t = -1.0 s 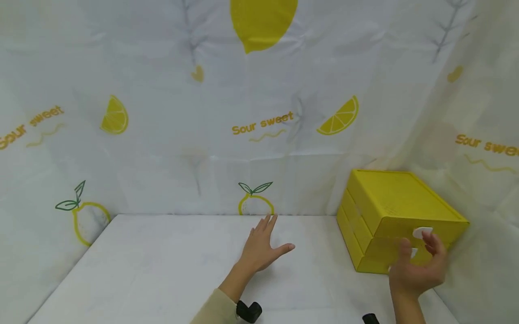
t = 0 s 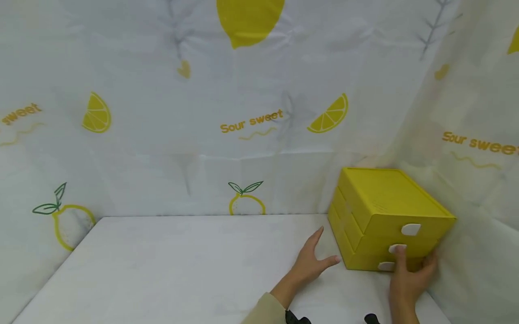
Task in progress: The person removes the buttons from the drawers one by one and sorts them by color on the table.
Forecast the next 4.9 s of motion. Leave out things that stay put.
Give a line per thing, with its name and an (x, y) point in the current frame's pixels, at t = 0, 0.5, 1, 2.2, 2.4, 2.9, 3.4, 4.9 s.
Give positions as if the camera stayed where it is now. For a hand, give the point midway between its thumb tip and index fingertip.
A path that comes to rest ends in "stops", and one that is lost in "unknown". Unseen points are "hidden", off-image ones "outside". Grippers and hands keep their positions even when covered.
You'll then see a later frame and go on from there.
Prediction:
yellow three-drawer cabinet: (388, 218) (382, 221) (376, 221) (327, 221) (315, 221) (285, 218) (259, 213) (240, 212)
yellow drawer with white handle: (409, 229) (390, 230) (383, 230) (330, 228) (320, 228) (287, 226) (261, 221) (243, 221)
yellow drawer with white handle: (396, 248) (378, 249) (372, 249) (323, 249) (313, 248) (283, 246) (258, 241) (241, 241)
left hand: (338, 241) (353, 237) (345, 232) (296, 233) (286, 234) (257, 235) (234, 232) (207, 215)
right hand: (427, 250) (417, 250) (401, 255) (350, 249) (340, 249) (311, 243) (286, 236) (295, 208)

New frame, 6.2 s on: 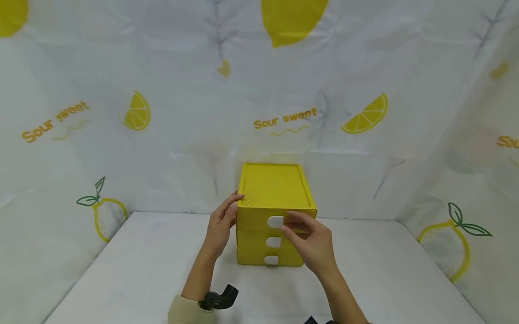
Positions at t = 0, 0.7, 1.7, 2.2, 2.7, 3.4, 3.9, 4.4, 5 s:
yellow drawer with white handle: (276, 221) (275, 222) (277, 230) (276, 230) (276, 239) (277, 245) stops
blue button with white base: hidden hidden (293, 225) (293, 225) (293, 225) (293, 225) (293, 225) (294, 243) (296, 239)
right hand: (288, 224) (282, 223) (286, 242) (282, 243) (285, 260) (294, 265) (293, 236) (291, 244) (293, 241)

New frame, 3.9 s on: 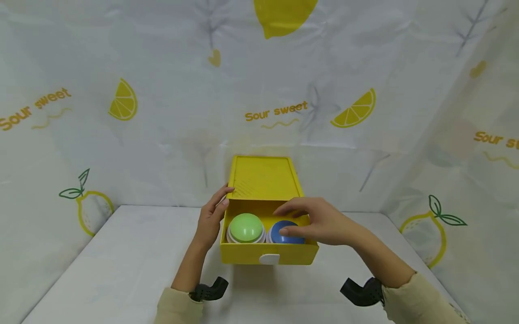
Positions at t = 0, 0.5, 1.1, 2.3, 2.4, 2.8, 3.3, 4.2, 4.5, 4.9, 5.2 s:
blue button with white base: (286, 233) (285, 233) (287, 230) (318, 190) (322, 192) (327, 206) (322, 221) (320, 234) (321, 235) (321, 234) (319, 229)
right hand: (284, 227) (282, 235) (284, 233) (328, 177) (334, 178) (338, 195) (331, 211) (327, 226) (327, 231) (327, 235) (327, 230)

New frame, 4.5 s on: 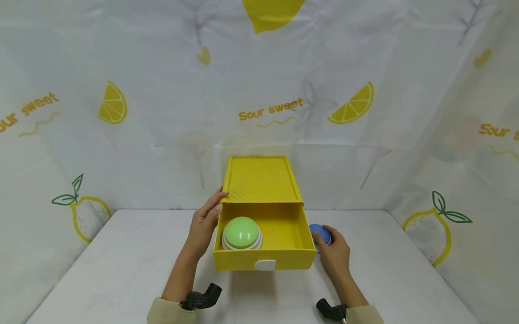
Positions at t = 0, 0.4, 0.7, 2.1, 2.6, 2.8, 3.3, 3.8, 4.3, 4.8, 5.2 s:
blue button with white base: (319, 236) (320, 235) (318, 230) (310, 215) stops
green button with white base: (242, 234) (242, 234) (242, 234) (242, 234) (242, 234) (242, 234) (240, 233) (241, 234) (239, 234) (240, 230) (274, 206)
right hand: (327, 231) (327, 236) (327, 230) (325, 196) (286, 203) (265, 216) (243, 225) (240, 232) (238, 233) (237, 225) (276, 196)

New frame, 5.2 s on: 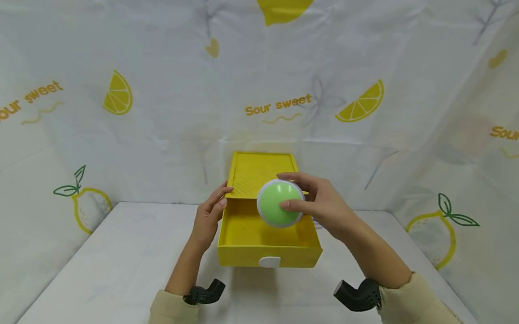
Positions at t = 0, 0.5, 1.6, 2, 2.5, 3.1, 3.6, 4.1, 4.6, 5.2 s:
green button with white base: (281, 203) (326, 198) (328, 234) stops
right hand: (284, 193) (336, 188) (338, 225) (333, 230) (330, 234) (328, 231) (332, 210) (322, 236) (284, 267) (278, 263)

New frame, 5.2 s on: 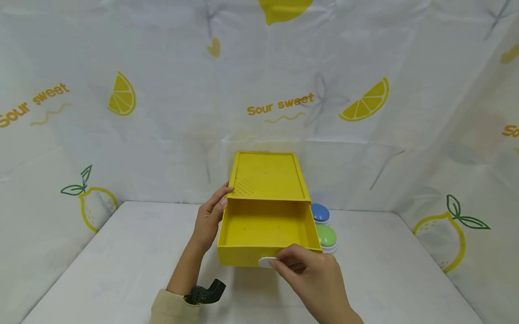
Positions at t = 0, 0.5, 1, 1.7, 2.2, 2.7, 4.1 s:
yellow drawer with white handle: (269, 237) (270, 232) (269, 225) (268, 216) (268, 211) stops
right hand: (278, 264) (278, 252) (279, 240) (278, 220) (279, 215) (275, 235) (276, 253)

